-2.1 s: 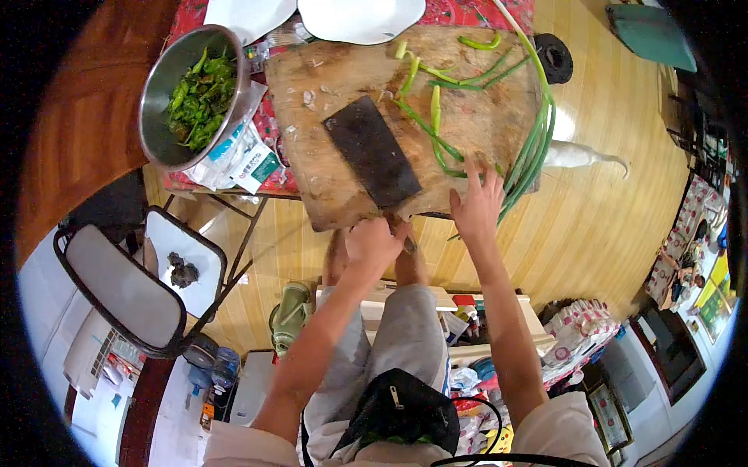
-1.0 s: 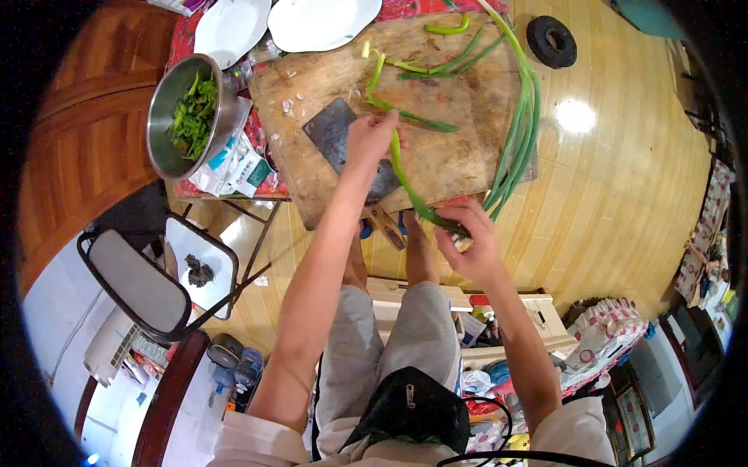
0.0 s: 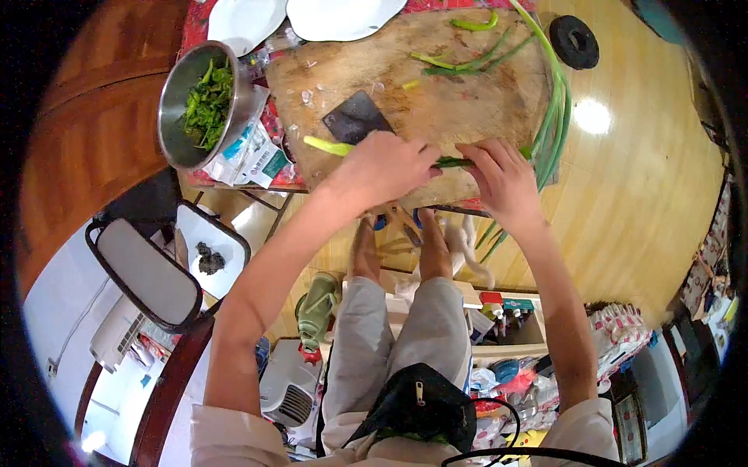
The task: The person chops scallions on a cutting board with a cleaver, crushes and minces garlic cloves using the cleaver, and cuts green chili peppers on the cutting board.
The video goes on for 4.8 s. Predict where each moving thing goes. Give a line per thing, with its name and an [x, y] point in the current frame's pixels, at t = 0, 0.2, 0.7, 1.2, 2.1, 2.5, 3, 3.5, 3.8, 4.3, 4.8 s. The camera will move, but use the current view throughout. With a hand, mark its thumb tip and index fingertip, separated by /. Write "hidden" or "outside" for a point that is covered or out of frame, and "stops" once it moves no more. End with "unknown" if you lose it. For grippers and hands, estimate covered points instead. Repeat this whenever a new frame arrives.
cleaver with wooden handle: [362, 124] [362, 124] [362, 124] [365, 153] [470, 147] [394, 145] [446, 139] [426, 153] [415, 158] stops
small bunch of scallions: [435, 162] [416, 168] [352, 173] [304, 170] [334, 176] [335, 168] [351, 156] [361, 134] [365, 129] [360, 124] [354, 144]
left hand: [430, 172]/[426, 152] [418, 179]/[401, 161] [341, 185]/[330, 170] [300, 188]/[293, 172] [355, 218]/[339, 168] [350, 201]/[355, 162] [355, 198]/[370, 154] [374, 173]/[380, 134] [374, 164]/[375, 131] [378, 152]/[385, 126] [381, 158]/[389, 135]
right hand: [473, 167]/[467, 147] [459, 170]/[453, 151] [396, 204]/[433, 154] [402, 235]/[403, 192] [481, 212]/[494, 196] [430, 208]/[442, 186] [467, 210]/[482, 189] [448, 227]/[464, 204] [435, 230]/[450, 208] stops

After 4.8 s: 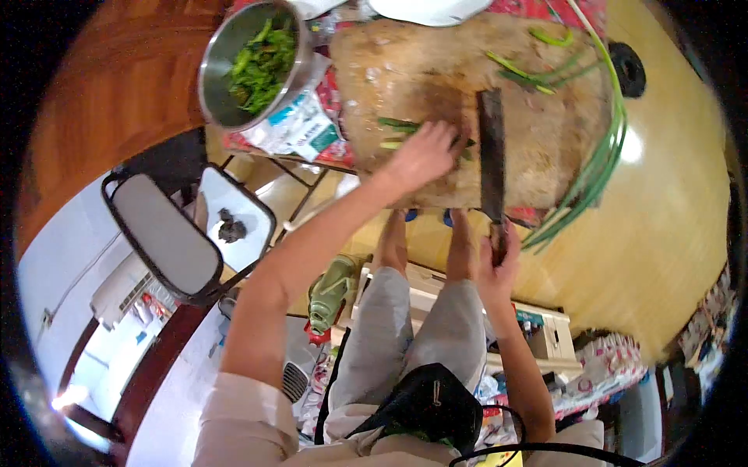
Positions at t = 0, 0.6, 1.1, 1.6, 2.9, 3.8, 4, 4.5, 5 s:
cleaver with wooden handle: [492, 158] [488, 154] [493, 156] [481, 160] [481, 141] [484, 157] [482, 153] [475, 150] [489, 148]
left hand: [443, 152]/[455, 130] [455, 136]/[464, 100] [447, 146]/[462, 125] [450, 146]/[470, 127] [452, 142]/[473, 122] [449, 137]/[467, 122] [449, 137]/[465, 122] [449, 137]/[462, 123] [439, 137]/[458, 121]
right hand: [485, 237]/[506, 218] [477, 229]/[493, 206] [481, 225]/[495, 208] [477, 228]/[489, 206] [477, 208]/[491, 183] [487, 228]/[497, 199] [484, 223]/[495, 196] [473, 215]/[488, 187] [490, 212]/[501, 187]

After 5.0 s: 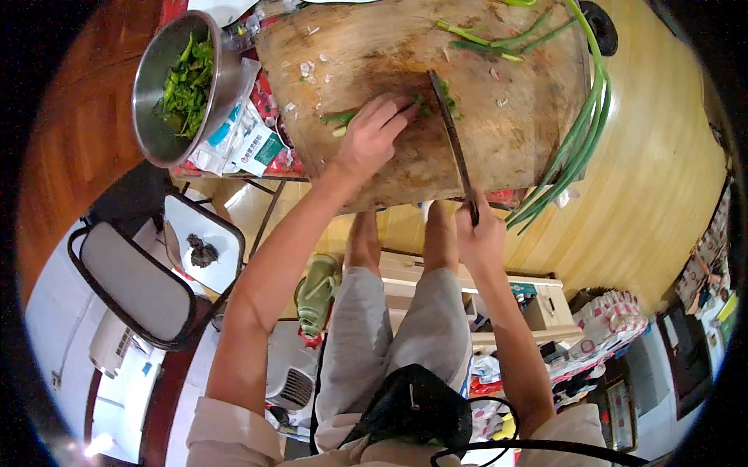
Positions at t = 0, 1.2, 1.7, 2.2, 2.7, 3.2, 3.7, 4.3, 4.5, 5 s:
cleaver with wooden handle: [451, 132] [417, 105] [437, 141] [420, 135] [445, 127] [426, 138] [439, 131] [422, 137] [410, 124] [433, 129]
small bunch of scallions: [353, 118] [353, 122] [347, 122] [344, 123] [346, 122] [351, 123] [405, 110] [403, 104] stops
left hand: [391, 129]/[410, 107] [392, 128]/[404, 110] [385, 125]/[400, 103] [383, 131]/[396, 113] [382, 128]/[398, 104] [385, 129]/[397, 110] [378, 135]/[396, 105] [378, 125]/[390, 101] stops
right hand: [461, 205]/[471, 174] [437, 178]/[446, 143] [454, 216]/[462, 182] [438, 208]/[449, 174] [457, 200]/[469, 166] [443, 212]/[453, 176] [452, 196]/[462, 163] [443, 218]/[452, 183] [431, 194]/[440, 158] [446, 204]/[456, 170]

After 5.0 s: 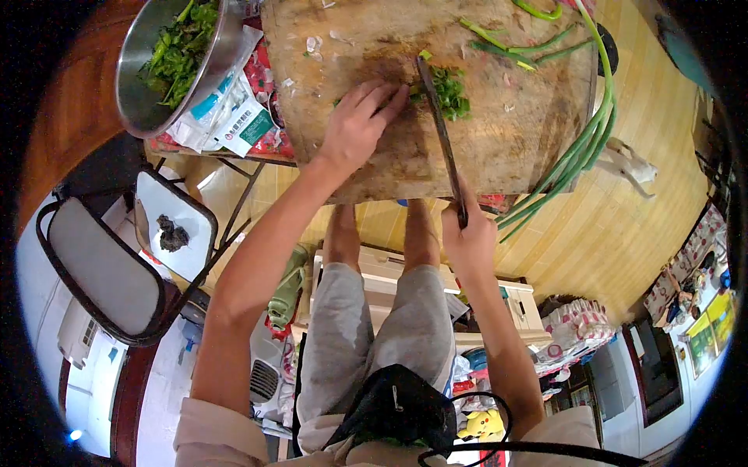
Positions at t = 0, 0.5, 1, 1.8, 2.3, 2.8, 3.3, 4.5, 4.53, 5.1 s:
cleaver with wooden handle: [441, 125] [417, 124] [438, 120] [399, 90] [417, 132] [395, 80] [419, 128] [415, 126] [413, 128] [387, 100]
small bunch of scallions: [415, 91] [436, 91] stops
left hand: [383, 115]/[402, 88] [383, 113]/[399, 91] [375, 114]/[397, 85] [365, 122]/[382, 106] [369, 119]/[388, 100] [366, 122]/[383, 106] [373, 117]/[388, 101] [365, 125]/[386, 103] [364, 125]/[385, 103] [360, 127]/[379, 105]
right hand: [446, 204]/[459, 170] [431, 205]/[441, 169] [449, 196]/[461, 164] [420, 173]/[427, 141] [430, 212]/[443, 175] [422, 163]/[427, 132] [435, 207]/[444, 173] [432, 207]/[440, 173] [430, 207]/[439, 174] [406, 176]/[414, 143]

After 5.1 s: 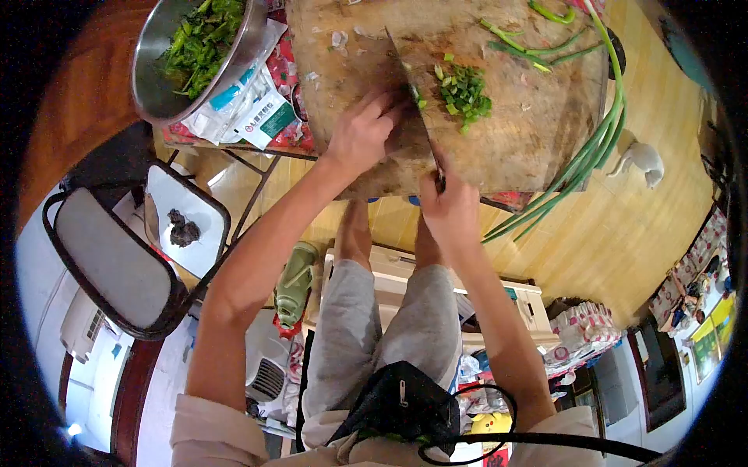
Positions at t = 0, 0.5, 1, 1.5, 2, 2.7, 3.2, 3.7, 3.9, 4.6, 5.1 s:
cleaver with wooden handle: [411, 96] [436, 112] [420, 125] [421, 104] [419, 124] [431, 110] [424, 122] [436, 100] [429, 118] [425, 100] [422, 122]
left hand: [384, 121]/[403, 100] [379, 117]/[397, 103] [382, 116]/[398, 100] [380, 122]/[387, 111] [379, 116]/[391, 96] [379, 119]/[394, 105] [382, 110]/[394, 98] [377, 117]/[394, 106] [377, 110]/[394, 97] [372, 118]/[388, 104] [374, 105]/[390, 93]
right hand: [429, 170]/[437, 139] [450, 191]/[460, 157] [432, 204]/[443, 169] [440, 178]/[449, 145] [436, 203]/[445, 168] [453, 183]/[461, 151] [440, 198]/[450, 168] [451, 175]/[461, 145] [447, 196]/[455, 163] [444, 175]/[450, 148] [437, 200]/[448, 165]

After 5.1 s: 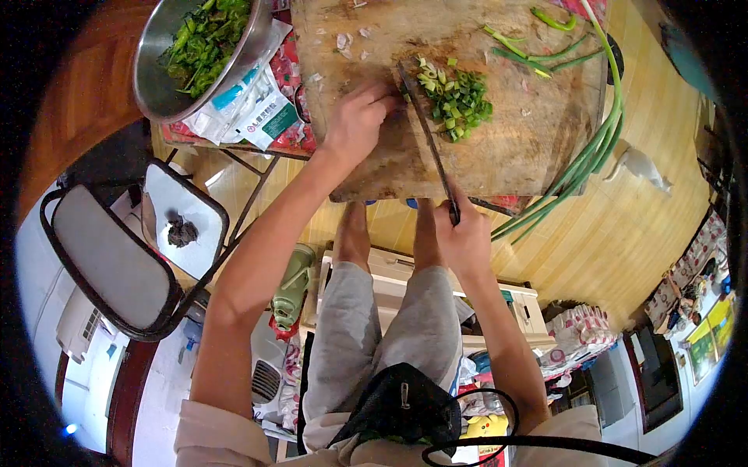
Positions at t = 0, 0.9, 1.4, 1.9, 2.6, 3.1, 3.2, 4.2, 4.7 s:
cleaver with wooden handle: [425, 126] [427, 127] [419, 130] [406, 118] [437, 135] [439, 142] [436, 141] [507, 145] [421, 112]
left hand: [378, 108]/[395, 97] [371, 117]/[388, 104] [376, 116]/[390, 105] [372, 120]/[390, 107] [384, 123]/[403, 104] [412, 121]/[429, 105] [415, 120]/[430, 105] [419, 75]/[410, 74] [374, 75]/[377, 72]
right hand: [439, 203]/[450, 169] [443, 206]/[452, 174] [436, 212]/[444, 178] [428, 192]/[434, 166] [448, 205]/[459, 175] [447, 210]/[460, 186] [450, 207]/[459, 184] [507, 225]/[508, 204] [437, 191]/[443, 186]

